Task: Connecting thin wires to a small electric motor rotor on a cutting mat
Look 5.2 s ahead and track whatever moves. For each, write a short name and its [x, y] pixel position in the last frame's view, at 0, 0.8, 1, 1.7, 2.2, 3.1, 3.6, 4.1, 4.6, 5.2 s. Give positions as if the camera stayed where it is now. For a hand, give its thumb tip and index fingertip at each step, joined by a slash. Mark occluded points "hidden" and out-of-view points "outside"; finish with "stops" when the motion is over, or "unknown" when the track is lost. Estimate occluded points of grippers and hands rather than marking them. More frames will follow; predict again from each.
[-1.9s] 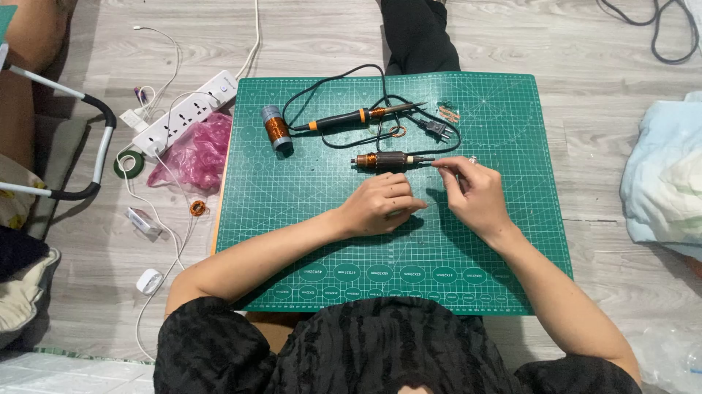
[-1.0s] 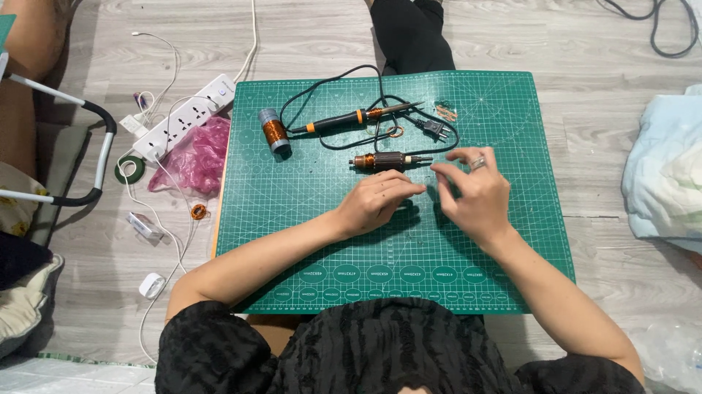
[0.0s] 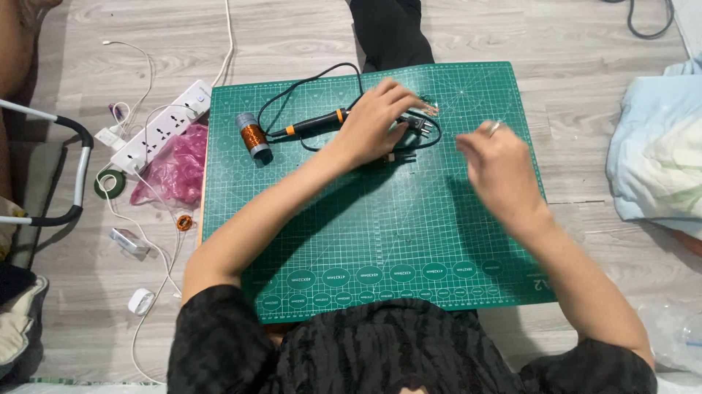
black power plug with cord: [417, 125] [384, 62] [364, 16] [375, 157] [379, 175] [375, 177] [374, 177] [371, 179] [376, 181] [376, 183]
black and orange soldering iron: [328, 119] [328, 119] [343, 109] [325, 106] stops
thin wire strand: hidden hidden hidden [416, 156] [400, 172] [395, 179] [392, 181] [390, 183] [395, 174] [392, 179]
left hand: [406, 125]/[419, 107] [382, 76]/[391, 53] [351, 16]/[368, 3] [376, 163]/[388, 143] [390, 184]/[393, 158] [388, 181]/[391, 165] [386, 182]/[390, 167] [386, 180]/[389, 170] [393, 193]/[389, 168] [391, 192]/[387, 173]
right hand: [462, 139]/[460, 138] [451, 120]/[455, 125] [439, 125]/[445, 129] [418, 158]/[419, 156] [402, 169]/[407, 173] [398, 182]/[400, 190] [399, 185]/[395, 190] [393, 187]/[391, 193] [397, 174]/[399, 172] [395, 176]/[394, 180]

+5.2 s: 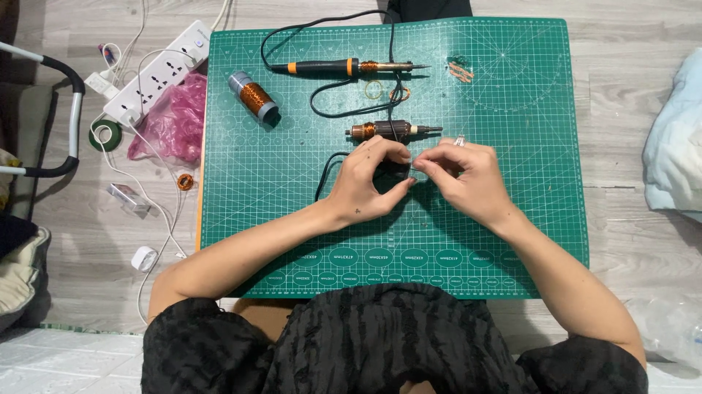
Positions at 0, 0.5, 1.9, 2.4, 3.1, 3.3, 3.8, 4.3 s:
black power plug with cord: [396, 167] [389, 161] [398, 172] [397, 170] [397, 172] [396, 173] [395, 180] [393, 182]
left hand: [412, 178]/[410, 157] [405, 165]/[410, 149] [415, 180]/[420, 169] [414, 181]/[421, 159] [411, 175]/[417, 159] [412, 179]/[415, 161] [409, 185]/[414, 170] [404, 187]/[410, 170]
right hand: [417, 161]/[416, 165] [422, 164]/[411, 165] [429, 154]/[420, 154] [425, 161]/[424, 165] [419, 161]/[415, 159] [414, 167]/[414, 162] [413, 179]/[414, 169] [410, 184]/[411, 162]

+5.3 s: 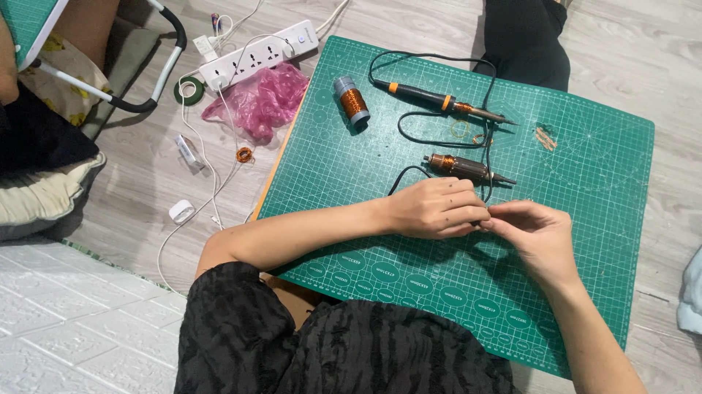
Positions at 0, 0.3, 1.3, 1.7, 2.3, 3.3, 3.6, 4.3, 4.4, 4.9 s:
black power plug with cord: [475, 222] [475, 221] [475, 219] [477, 215] [477, 199] [487, 221] [484, 222] [479, 219] [480, 221] [485, 224]
left hand: [480, 227]/[490, 216] [482, 225]/[488, 212] [484, 225]/[493, 213] [484, 223]/[493, 209] [486, 215]/[498, 192] [488, 230]/[496, 221] [487, 229]/[496, 219] [481, 223]/[495, 213] [484, 226]/[495, 216] [488, 229]/[494, 219]
right hand: [484, 222]/[491, 209] [482, 221]/[488, 209] [481, 223]/[491, 213] [484, 219]/[492, 207] [492, 209]/[491, 196] [491, 219]/[489, 218] [495, 221]/[494, 215] [489, 221]/[491, 216] stops

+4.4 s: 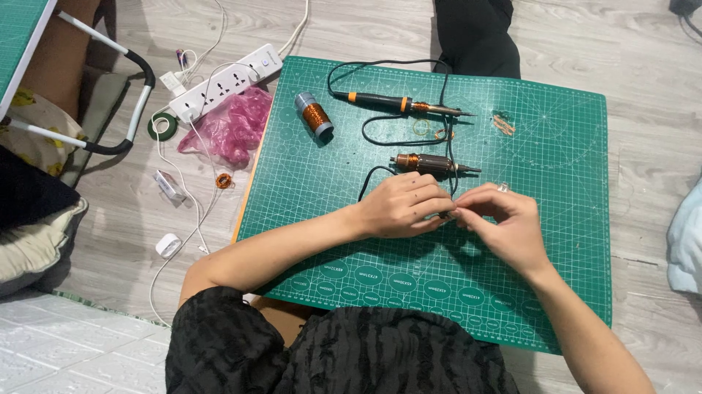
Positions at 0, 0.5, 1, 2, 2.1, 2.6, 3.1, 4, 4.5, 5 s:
black power plug with cord: [444, 213] [447, 215] [445, 210] [443, 207] [442, 206] [433, 188] [441, 200] [437, 194] [431, 186] [437, 192]
left hand: [449, 217]/[456, 206] [450, 219]/[455, 209] [449, 215]/[454, 205] [450, 207]/[458, 192] [449, 209]/[454, 192] [444, 200]/[449, 179] [453, 213]/[459, 198] [448, 204]/[458, 185] [448, 196]/[450, 180] [443, 189]/[452, 181]
right hand: [456, 212]/[454, 207] [455, 211]/[456, 204] [451, 207]/[452, 203] [449, 208]/[452, 197] [448, 206]/[452, 196] [452, 205]/[453, 199] [457, 201]/[458, 195] [457, 198]/[453, 198] [468, 204]/[447, 192] [465, 205]/[449, 204]

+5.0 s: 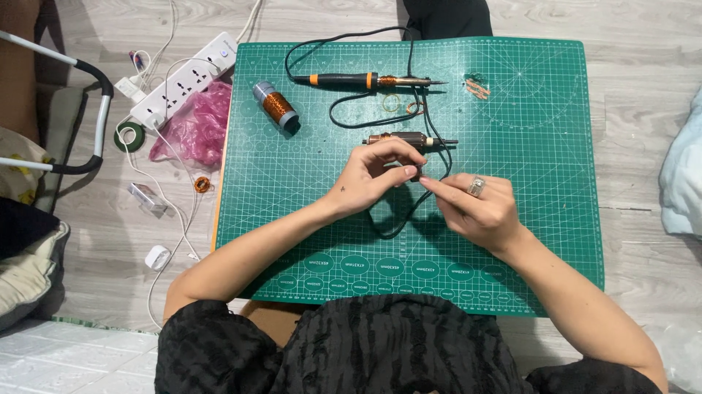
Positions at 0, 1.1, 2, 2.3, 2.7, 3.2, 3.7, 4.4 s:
black power plug with cord: [410, 171] [401, 191] [404, 168] [403, 183] [402, 188] [399, 166] [398, 170] [401, 186]
left hand: [415, 167]/[424, 157] [414, 197]/[418, 190] [411, 165]/[414, 156] [420, 190]/[423, 181] [417, 196]/[428, 166] [419, 166]/[425, 141] [413, 172]/[416, 143] [415, 196]/[428, 160]
right hand: [440, 181]/[423, 183] [424, 183]/[431, 186] [439, 186]/[421, 184] [433, 188]/[417, 184] [430, 179]/[429, 181] [435, 181]/[419, 178] [432, 185]/[419, 183] [423, 188]/[425, 191]

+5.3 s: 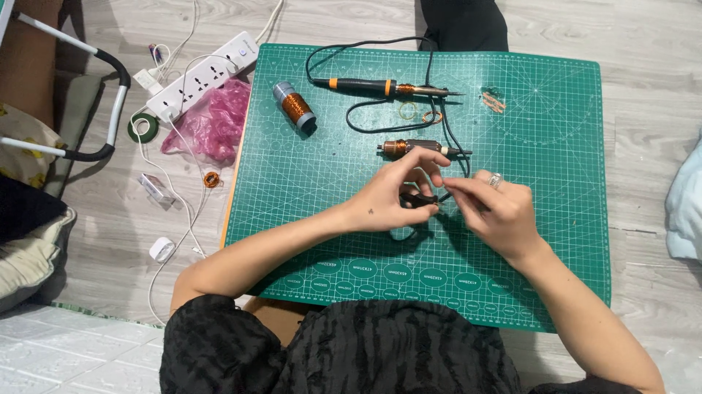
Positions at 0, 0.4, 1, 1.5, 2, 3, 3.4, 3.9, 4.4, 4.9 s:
black power plug with cord: [420, 200] [417, 190] [422, 198] [421, 194] [420, 179] [431, 180] [423, 183] [422, 189] [422, 194] [425, 197]
thin wire strand: [442, 186] [437, 196] [441, 194] [435, 196] [440, 182] [442, 185] [438, 189] [435, 195] [433, 198] [438, 192]
left hand: [433, 210]/[447, 162] [433, 193]/[445, 151] [435, 209]/[451, 155] [430, 205]/[452, 159] [440, 185]/[437, 149] [441, 180]/[437, 175] [434, 183]/[432, 194] [428, 188]/[435, 196] [426, 195]/[427, 207] [430, 202]/[433, 203]
right hand: [456, 185]/[447, 185] [441, 195]/[441, 200] [449, 195]/[445, 190] [441, 193]/[443, 196] [448, 193]/[439, 188] [448, 187]/[447, 183] [443, 191]/[439, 189] [439, 195]/[433, 193] [439, 200]/[433, 198] [444, 190]/[442, 190]

